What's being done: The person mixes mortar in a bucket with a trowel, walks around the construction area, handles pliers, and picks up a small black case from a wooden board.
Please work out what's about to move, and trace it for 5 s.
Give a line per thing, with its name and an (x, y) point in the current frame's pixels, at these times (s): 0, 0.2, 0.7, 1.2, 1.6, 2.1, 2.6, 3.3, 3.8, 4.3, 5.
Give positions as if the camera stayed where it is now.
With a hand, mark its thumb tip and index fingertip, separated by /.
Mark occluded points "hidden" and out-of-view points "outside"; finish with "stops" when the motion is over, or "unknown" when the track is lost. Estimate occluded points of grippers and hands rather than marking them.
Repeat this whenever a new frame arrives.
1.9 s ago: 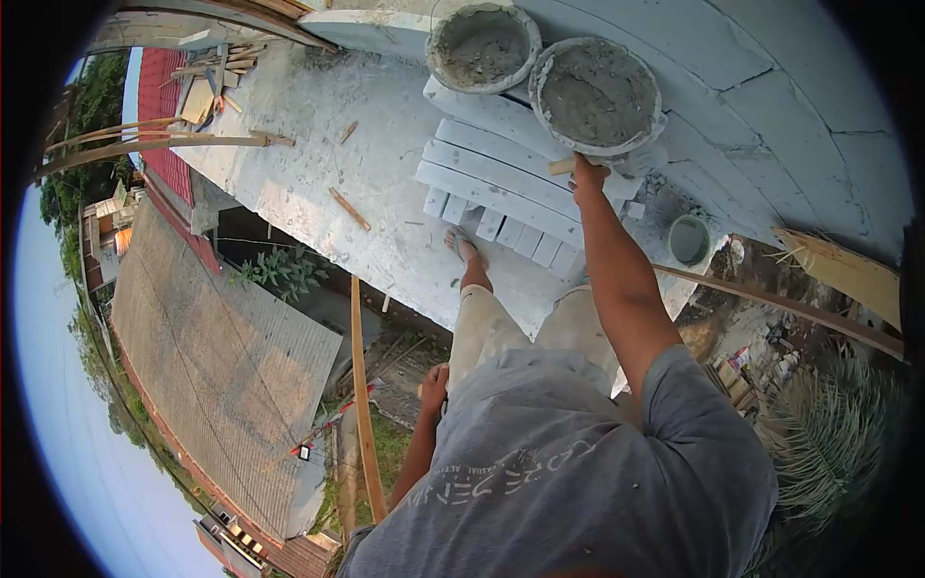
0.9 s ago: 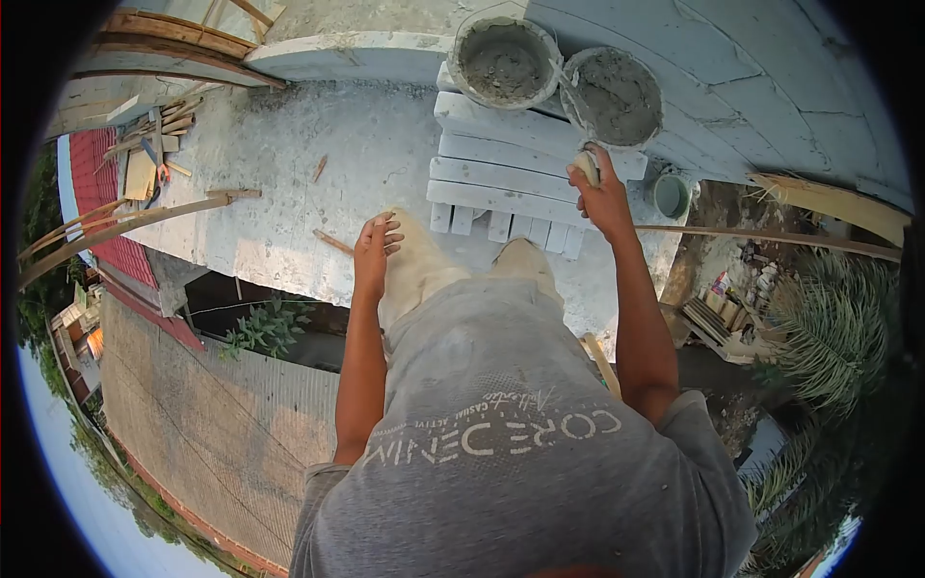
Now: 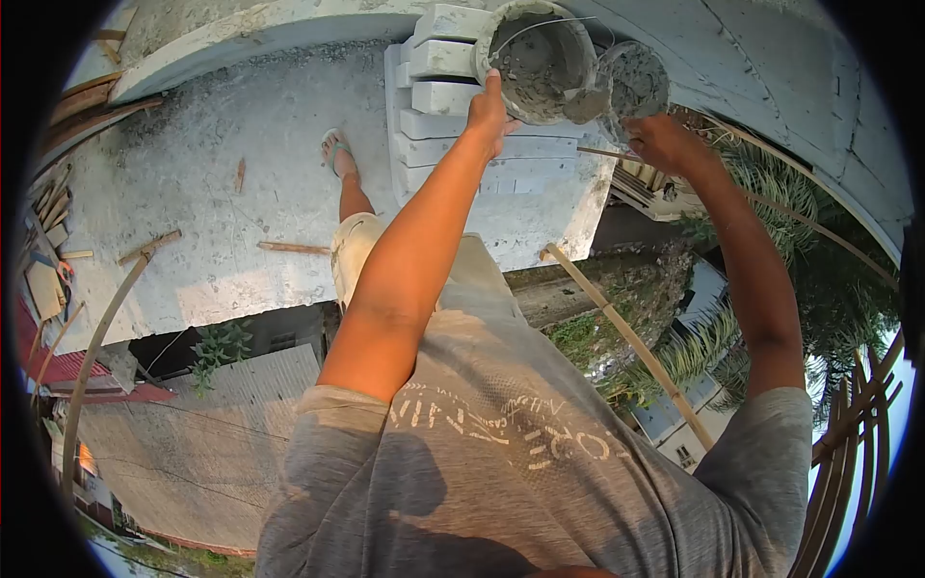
trowel with wooden handle: (603, 116) (596, 132) (591, 120) (530, 112) (591, 119) (528, 103) (586, 144) (528, 146) (588, 135) (584, 129) (604, 84)
left hand: (496, 67)/(505, 84) (498, 69)/(509, 84) (497, 55)/(498, 65) (483, 49)/(489, 65) (545, 32)/(498, 20) (491, 21)/(472, 35) (520, 30)/(476, 24) (493, 23)/(482, 46) (510, 31)/(483, 41) (507, 24)/(470, 3) (528, 87)/(485, 40)
right hand: (643, 141)/(630, 125) (607, 153)/(600, 130) (615, 142)/(605, 127) (536, 121)/(524, 121) (605, 143)/(602, 140) (514, 113)/(506, 127) (598, 185)/(597, 161) (535, 191)/(551, 161) (591, 170)/(596, 152) (594, 141)/(565, 135) (594, 120)/(605, 106)

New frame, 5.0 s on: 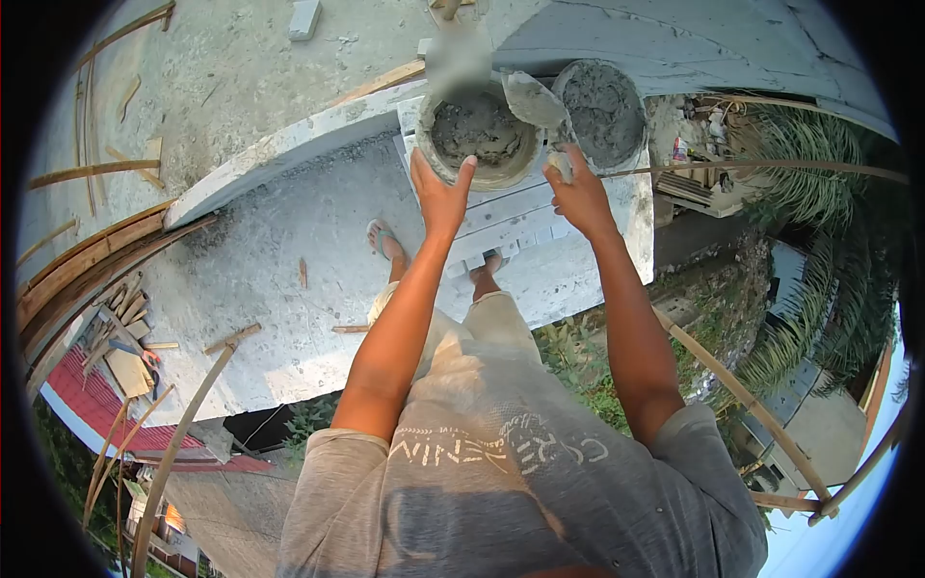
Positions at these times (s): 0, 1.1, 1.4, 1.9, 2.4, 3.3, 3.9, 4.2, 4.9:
trowel with wooden handle: (548, 124) (509, 120) (549, 153) (522, 122) (493, 126) (474, 140) (484, 120) (490, 110) (431, 143)
greenish bucket partly filled with mortar: (478, 133) (459, 152) stops
left hand: (478, 160)/(426, 134) (440, 187)/(403, 153) (459, 197)/(396, 166) (439, 202)/(411, 174) (436, 202)/(407, 166) (422, 187)/(391, 164) (434, 184)/(397, 135) (422, 184)/(399, 153) (416, 191)/(403, 167)
right hand: (549, 165)/(562, 144) (547, 156)/(538, 122) (537, 198)/(549, 183) (513, 146)/(529, 144) (504, 166)/(516, 146) (494, 190)/(496, 173) (464, 149)/(472, 141) (517, 127)/(518, 118) (469, 166)/(470, 162)

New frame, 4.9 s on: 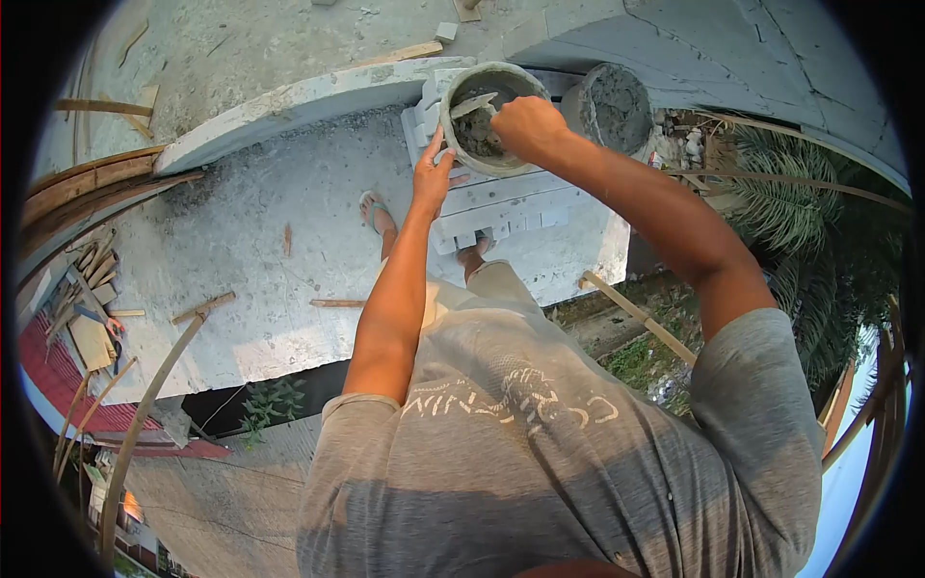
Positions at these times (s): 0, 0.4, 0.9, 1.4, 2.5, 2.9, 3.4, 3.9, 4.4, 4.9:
trowel with wooden handle: (484, 105) (512, 102) (506, 123) (505, 100) (508, 91) (514, 96) (607, 167) (658, 150) (651, 122) (647, 115)
greenish bucket partly filled with mortar: (494, 118) (495, 118) (494, 119) (494, 117) (489, 100) (490, 99) (490, 93) (500, 95) stops
left hand: (457, 148)/(442, 126) (443, 131)/(442, 120) (444, 130)/(443, 120) (452, 134)/(442, 119) (437, 85)/(436, 78) (467, 139)/(439, 115) (448, 120)/(426, 91) (604, 54)/(592, 23) (493, 229)/(480, 218) (481, 203)/(467, 194)
right hand: (517, 131)/(516, 129) (535, 140)/(533, 127) (557, 143)/(541, 134) (553, 136)/(530, 120) (517, 123)/(519, 110) (536, 131)/(532, 115) (600, 186)/(597, 190) (659, 152)/(648, 153) (643, 115)/(634, 119) (642, 113)/(632, 118)

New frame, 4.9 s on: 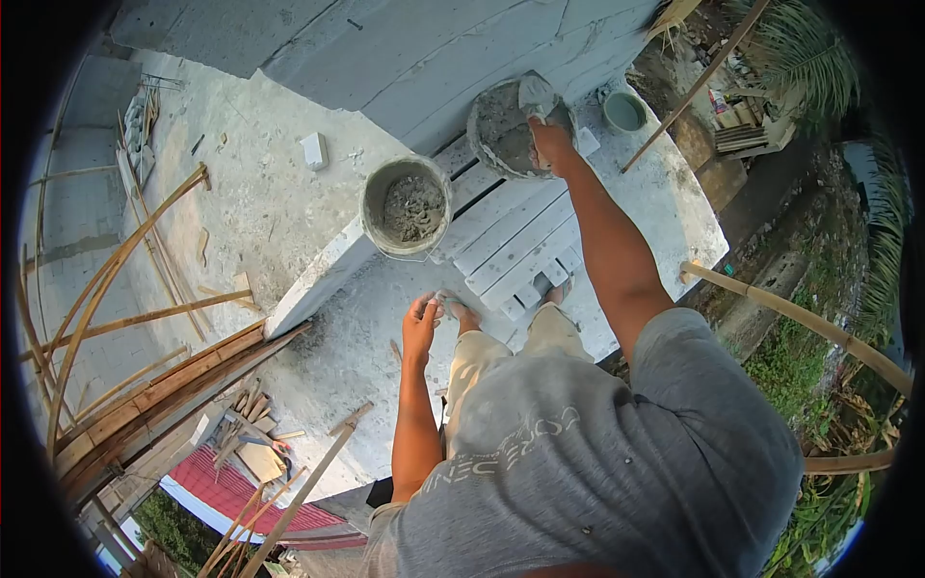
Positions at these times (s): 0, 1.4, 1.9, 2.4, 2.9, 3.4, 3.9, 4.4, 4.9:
trowel with wooden handle: (536, 110) (626, 181) (599, 175) (486, 189) (538, 207) (538, 270) (581, 189) (564, 154) (523, 243)
left hand: (434, 297)/(433, 291) (518, 252)/(506, 217) (514, 102)/(504, 109) (407, 234)/(412, 230) (381, 377)/(377, 373) (366, 314)/(372, 309) (425, 340)/(429, 338) (432, 388)/(427, 381) (460, 337)/(459, 334)
right hand: (527, 115)/(528, 125) (621, 189)/(614, 200) (600, 188)/(601, 204) (485, 200)/(485, 216) (534, 199)/(525, 213) (531, 277)/(536, 287) (569, 180)/(555, 186) (545, 150)/(540, 157) (537, 263)/(543, 257)

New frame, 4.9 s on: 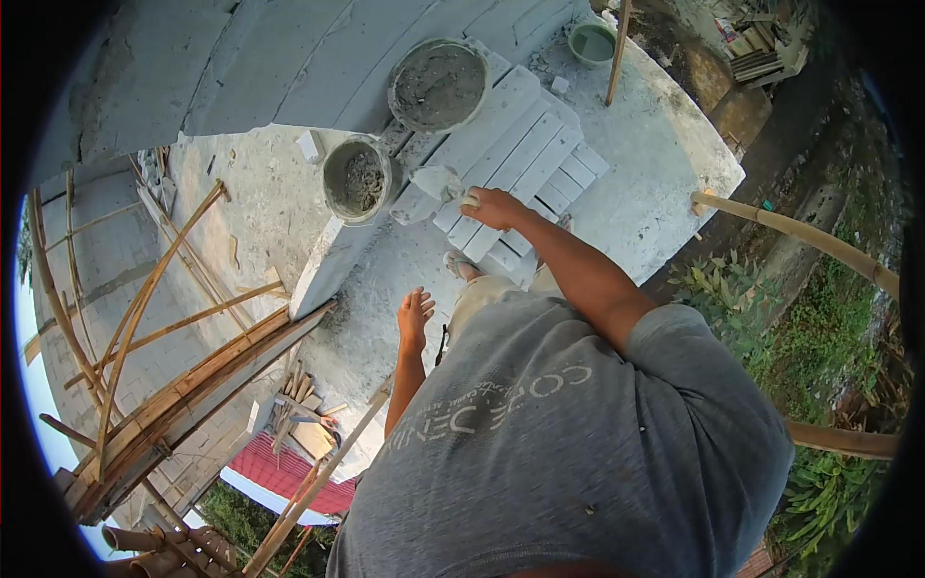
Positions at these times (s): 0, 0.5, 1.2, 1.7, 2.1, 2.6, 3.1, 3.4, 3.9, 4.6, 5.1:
trowel with wooden handle: (449, 191) (491, 151) (379, 247) (606, 183) (706, 138) (728, 118) (729, 104) (739, 119) (708, 43) hidden hidden
left hand: (417, 289)/(423, 287) (417, 318)/(423, 315) (388, 299)/(396, 294) (435, 281)/(440, 279) (533, 236)/(528, 233) (526, 198)/(523, 199) (605, 165)/(597, 167) (649, 33)/(638, 39) (639, 129)/(633, 136) (640, 117)/(633, 123) (594, 162)/(586, 167)
right hand: (463, 207)/(477, 200) (473, 163)/(488, 162) (393, 271)/(406, 260) (619, 186)/(603, 198) (723, 148)/(703, 150) (729, 131)/(719, 131) (732, 104)/(727, 109) (739, 118)/(737, 127) (710, 38)/(708, 40) (717, 96)/(717, 100) (714, 111)/(712, 116)

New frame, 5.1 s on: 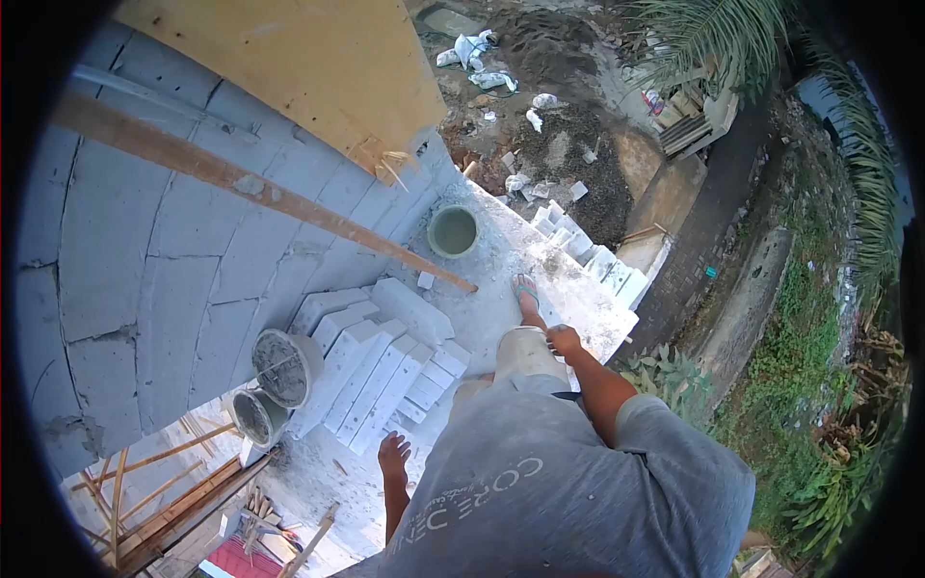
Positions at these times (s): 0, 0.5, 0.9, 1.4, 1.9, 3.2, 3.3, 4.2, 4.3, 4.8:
left hand: (394, 433)/(396, 428) (444, 465)/(449, 461) (442, 499)/(445, 493) (466, 495)/(474, 484) (434, 550)/(442, 540) (279, 515)/(288, 511) (281, 510)/(290, 506) (138, 484)/(129, 468) unknown
right hand: (546, 328)/(545, 331) (519, 308)/(522, 304) (520, 359)/(533, 359) (420, 342)/(428, 338) (379, 449)/(382, 443) (275, 462)/(283, 458) (270, 459)/(278, 456) (221, 436)/(232, 436) (220, 422)/(231, 422) (175, 361)/(185, 359)

